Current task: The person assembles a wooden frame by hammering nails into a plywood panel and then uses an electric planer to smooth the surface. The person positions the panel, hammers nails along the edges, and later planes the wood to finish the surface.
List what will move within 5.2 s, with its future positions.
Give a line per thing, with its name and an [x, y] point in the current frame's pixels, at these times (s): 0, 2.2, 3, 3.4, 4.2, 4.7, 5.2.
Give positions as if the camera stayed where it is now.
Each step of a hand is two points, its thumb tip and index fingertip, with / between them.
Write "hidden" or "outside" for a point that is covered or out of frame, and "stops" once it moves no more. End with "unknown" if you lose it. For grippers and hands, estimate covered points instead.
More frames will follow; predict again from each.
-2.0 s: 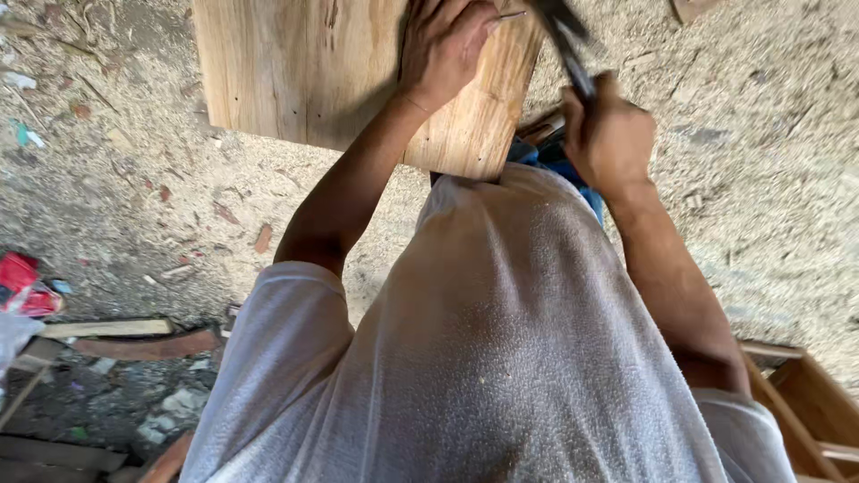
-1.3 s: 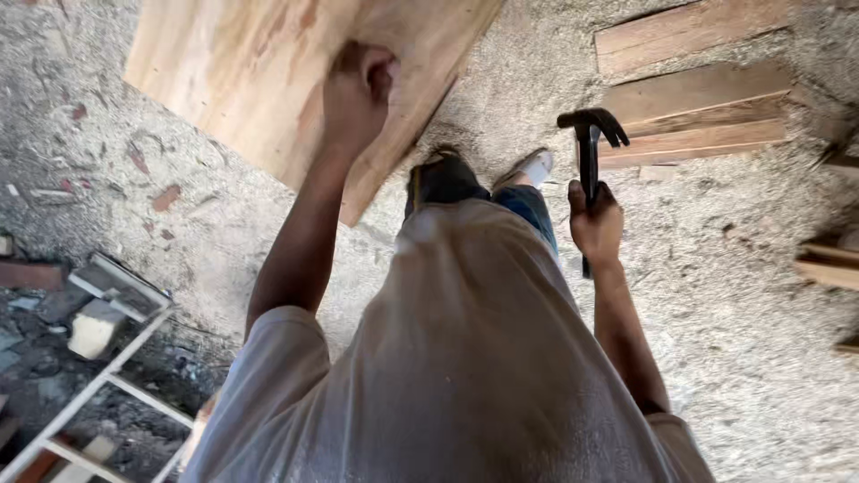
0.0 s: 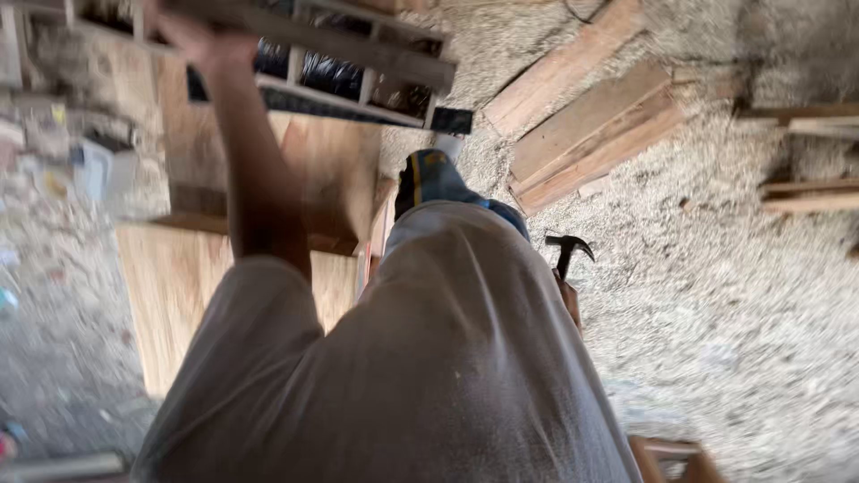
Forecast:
black claw hammer: [564, 260] outside outside outside outside hidden hidden
right hand: [545, 260]/[541, 280] outside outside outside [819, 304]/[790, 268] outside outside

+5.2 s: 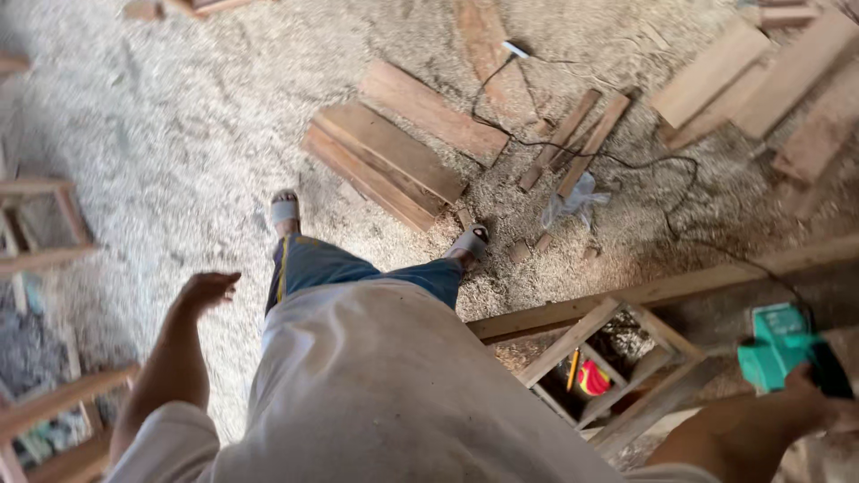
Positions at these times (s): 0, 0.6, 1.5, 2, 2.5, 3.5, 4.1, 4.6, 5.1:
green electric planer: [788, 354] [780, 326] outside outside outside outside outside outside outside
left hand: [250, 269]/[242, 277] [274, 234]/[269, 242] [44, 226]/[60, 215] outside outside outside outside unknown
right hand: outside/[825, 388] outside/[848, 347] outside outside outside outside outside outside outside

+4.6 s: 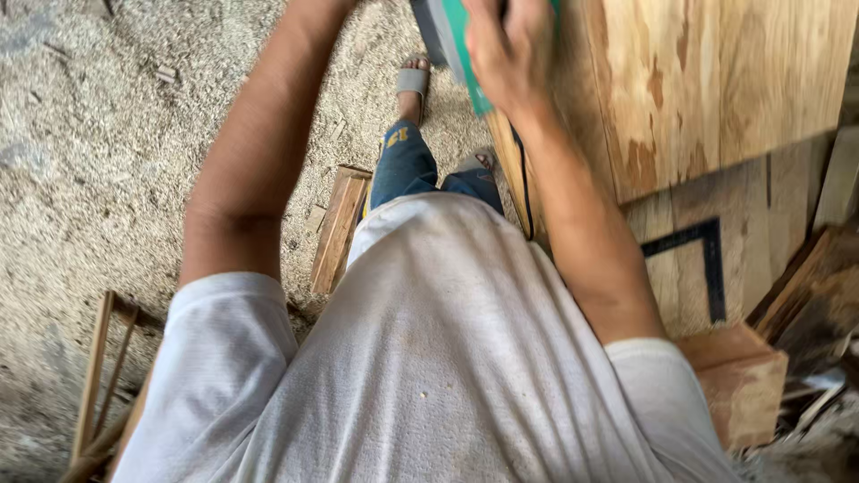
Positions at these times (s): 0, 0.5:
green electric planer: [470, 34] [585, 231]
right hand: [483, 1]/[483, 31] [611, 271]/[586, 256]

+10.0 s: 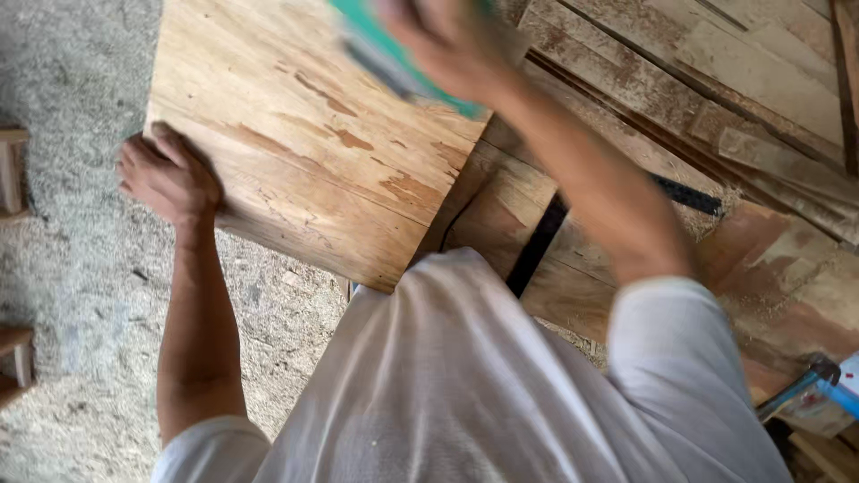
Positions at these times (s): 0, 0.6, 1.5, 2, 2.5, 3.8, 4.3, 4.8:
green electric planer: [403, 47] [480, 26] [503, 225] [511, 300] [358, 348] [377, 337] [414, 274] [458, 212]
right hand: [446, 33]/[417, 18] [501, 7]/[496, 46] [394, 54]/[415, 53] [557, 334]/[521, 310] [395, 393]/[372, 361] [403, 382]/[379, 360] [455, 316]/[422, 298] [515, 238]/[471, 228]

